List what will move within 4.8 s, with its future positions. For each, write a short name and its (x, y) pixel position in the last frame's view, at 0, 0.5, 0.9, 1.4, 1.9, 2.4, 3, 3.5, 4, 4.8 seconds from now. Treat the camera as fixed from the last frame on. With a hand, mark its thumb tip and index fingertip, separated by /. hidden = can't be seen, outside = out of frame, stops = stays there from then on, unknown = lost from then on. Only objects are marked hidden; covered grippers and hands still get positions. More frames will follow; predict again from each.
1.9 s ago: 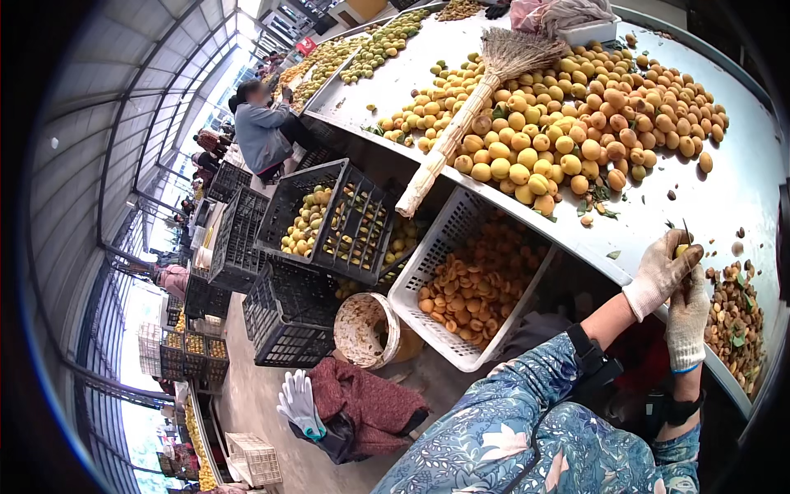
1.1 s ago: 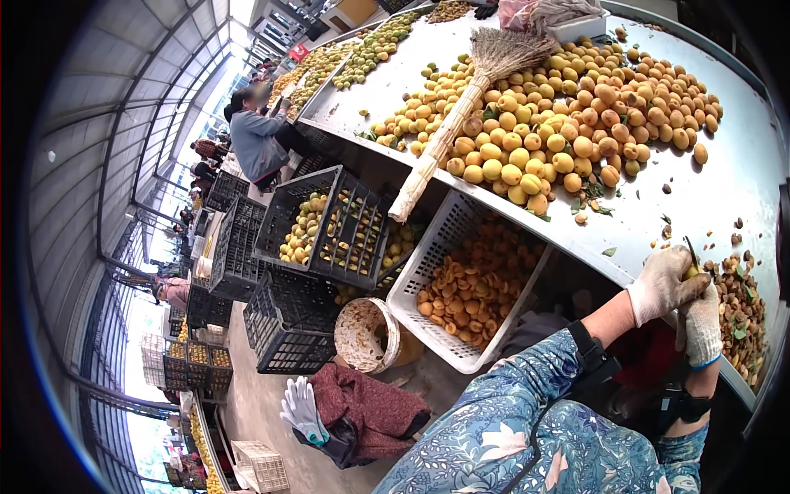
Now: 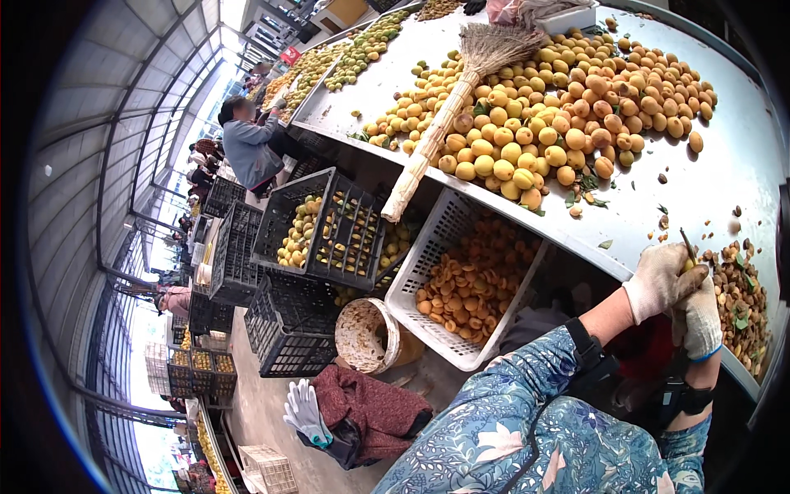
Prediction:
curved knife with red handle: (690, 252) (703, 260) (704, 258) (712, 259) (717, 260) (714, 256) (747, 283) (772, 286) (777, 291) (773, 281)
yellow apricot: (689, 264) (695, 263) (696, 263) (685, 248) (689, 257) (677, 257) (682, 271) (687, 285) (687, 289) (693, 302)
left hand: (700, 272)/(683, 267) (693, 271)/(697, 257) (685, 259)/(688, 257) (686, 241)/(681, 241) (686, 244)/(686, 255) (686, 236)/(693, 242) (691, 251)/(691, 246) (694, 264)/(695, 266) (697, 267)/(697, 275) (707, 275)/(702, 282)
right hand: (687, 278)/(684, 265) (688, 290)/(686, 270) (686, 282)/(684, 273) (700, 267)/(692, 271) (705, 260)/(698, 270) (700, 260)/(695, 266) (768, 263)/(756, 261) (773, 263)/(770, 252) (781, 266)/(772, 265) (774, 260)/(765, 262)

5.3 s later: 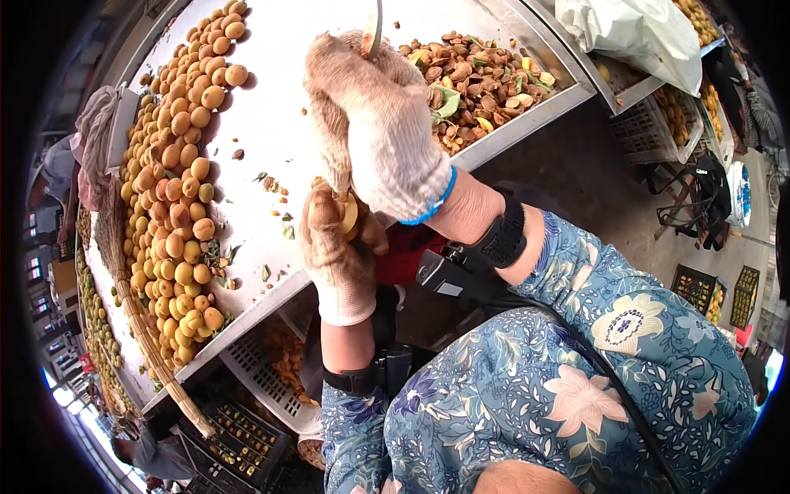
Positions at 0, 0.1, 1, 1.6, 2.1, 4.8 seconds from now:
curved knife with red handle: (370, 54) (369, 56) (345, 126) (323, 79) (295, 205) (271, 184)
yellow apricot: (346, 215) (337, 218) (319, 221) (295, 213) (290, 206) hidden
orange apricot: (204, 228) (204, 228) (204, 228) (204, 228) (204, 228) (243, 217)
left hand: (306, 198)/(341, 186) (297, 199)/(339, 188) (285, 198)/(323, 223) (246, 199)/(293, 202) (248, 198)/(290, 163) (228, 209)/(255, 183)
right hand: (332, 53)/(307, 67) (334, 49)/(304, 67) (340, 45)/(335, 78) (280, 101)/(291, 114) (287, 226)/(285, 209) (296, 207)/(269, 171)

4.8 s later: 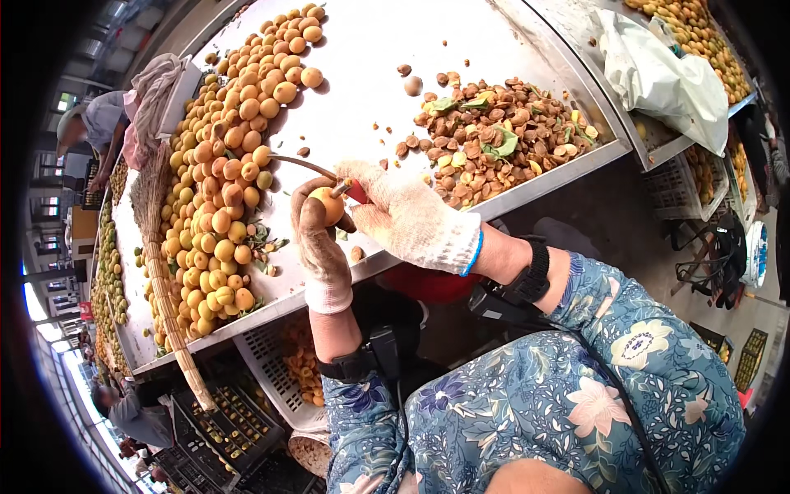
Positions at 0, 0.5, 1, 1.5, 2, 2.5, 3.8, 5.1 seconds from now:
curved knife with red handle: (344, 184) (343, 205) (341, 196) (337, 217) (335, 230) (340, 203) (360, 195) (361, 194)
orange apricot: (326, 206) (327, 226) (296, 220) (299, 214) (302, 221) (324, 203) (335, 188) (366, 196)
left hand: (306, 197)/(329, 180) (301, 221)/(329, 202) (253, 222)/(306, 201) (249, 222)/(303, 187) (255, 234)/(306, 197) (290, 208)/(319, 183) (332, 197)/(333, 163) (380, 195)/(370, 196)
right hand: (364, 209)/(344, 173) (364, 237)/(365, 226) (346, 223)/(355, 246) (345, 233)/(360, 228) (340, 248)/(349, 241) (348, 224)/(364, 216) (363, 217)/(377, 212) (382, 217)/(377, 203)

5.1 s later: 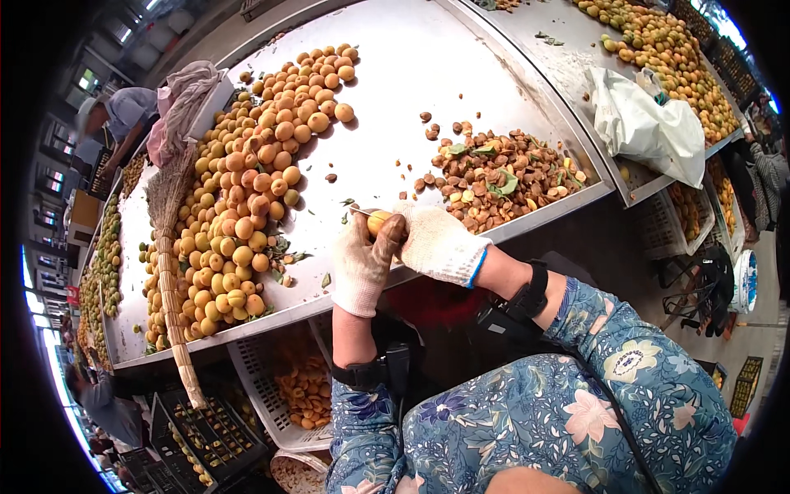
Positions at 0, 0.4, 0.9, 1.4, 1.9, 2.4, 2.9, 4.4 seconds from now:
curved knife with red handle: (380, 219) (397, 220) (390, 220) (408, 170) (484, 129) (477, 131) (443, 181) (437, 178)
orange apricot: (381, 224) (388, 224) (349, 218) (363, 223) (406, 240) (415, 247) (406, 239) hidden
left hand: (399, 220)/(387, 222) (395, 227)/(381, 213) (349, 217)/(357, 199) (339, 212)/(371, 205) (380, 210)/(412, 218) (393, 218)/(425, 231) (382, 212)/(422, 217) (259, 283)/(248, 283)
right hand: (397, 239)/(393, 229) (394, 251)/(388, 244) (382, 249)/(383, 239) (386, 199)/(381, 184) (454, 116)/(434, 120) (446, 124)/(430, 133) (452, 130)/(447, 145) (425, 136)/(416, 145)

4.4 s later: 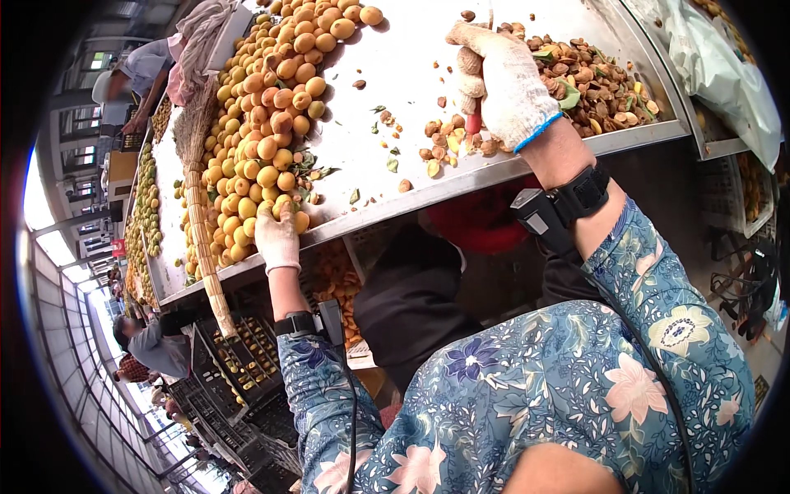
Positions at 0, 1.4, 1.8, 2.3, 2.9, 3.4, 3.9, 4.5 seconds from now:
curved knife with red handle: (479, 80) (384, 102) (394, 113) (397, 104) (451, 81) (416, 115) (384, 143) (385, 151)
yellow apricot: (283, 207) (372, 131) (371, 137) (376, 132) (393, 127) (410, 130) (346, 146) (347, 145)
left hand: (287, 203)/(275, 205) (352, 127)/(375, 107) (340, 130)/(374, 114) (361, 130)/(383, 118) (399, 114)/(394, 125) (425, 138)/(415, 129) (308, 141)/(354, 124) (321, 157)/(344, 125)
right hand: (462, 31)/(451, 43) (391, 123)/(374, 87) (406, 138)/(393, 83) (412, 137)/(400, 95) (454, 117)/(447, 84) (425, 145)/(433, 153) (383, 157)/(384, 133) (386, 167)/(389, 129)

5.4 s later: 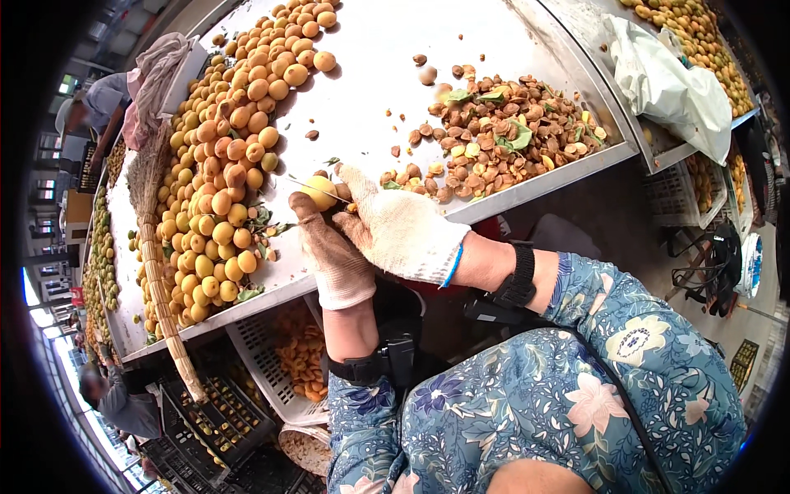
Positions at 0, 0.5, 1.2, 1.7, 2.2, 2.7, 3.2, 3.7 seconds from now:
curved knife with red handle: (344, 203) (346, 206) (362, 205) (357, 190) (364, 202) (351, 209) (358, 203) (363, 202)
yellow apricot: (318, 194) (320, 192) (340, 195) (354, 195) (351, 203) (330, 203) (349, 202) (346, 206)
left hand: (286, 200)/(328, 176) (301, 200)/(328, 181) (352, 186)/(347, 180) (368, 189)/(362, 185) (360, 202)/(348, 189) (297, 202)/(321, 174) (367, 191)/(355, 179) (346, 206)/(336, 193)
right hand: (347, 216)/(348, 173) (348, 225)/(355, 189) (364, 217)/(360, 197) (378, 229)/(370, 234) (395, 232)/(397, 239) (362, 233)/(365, 218) (377, 227)/(377, 233) (379, 241)/(391, 247)

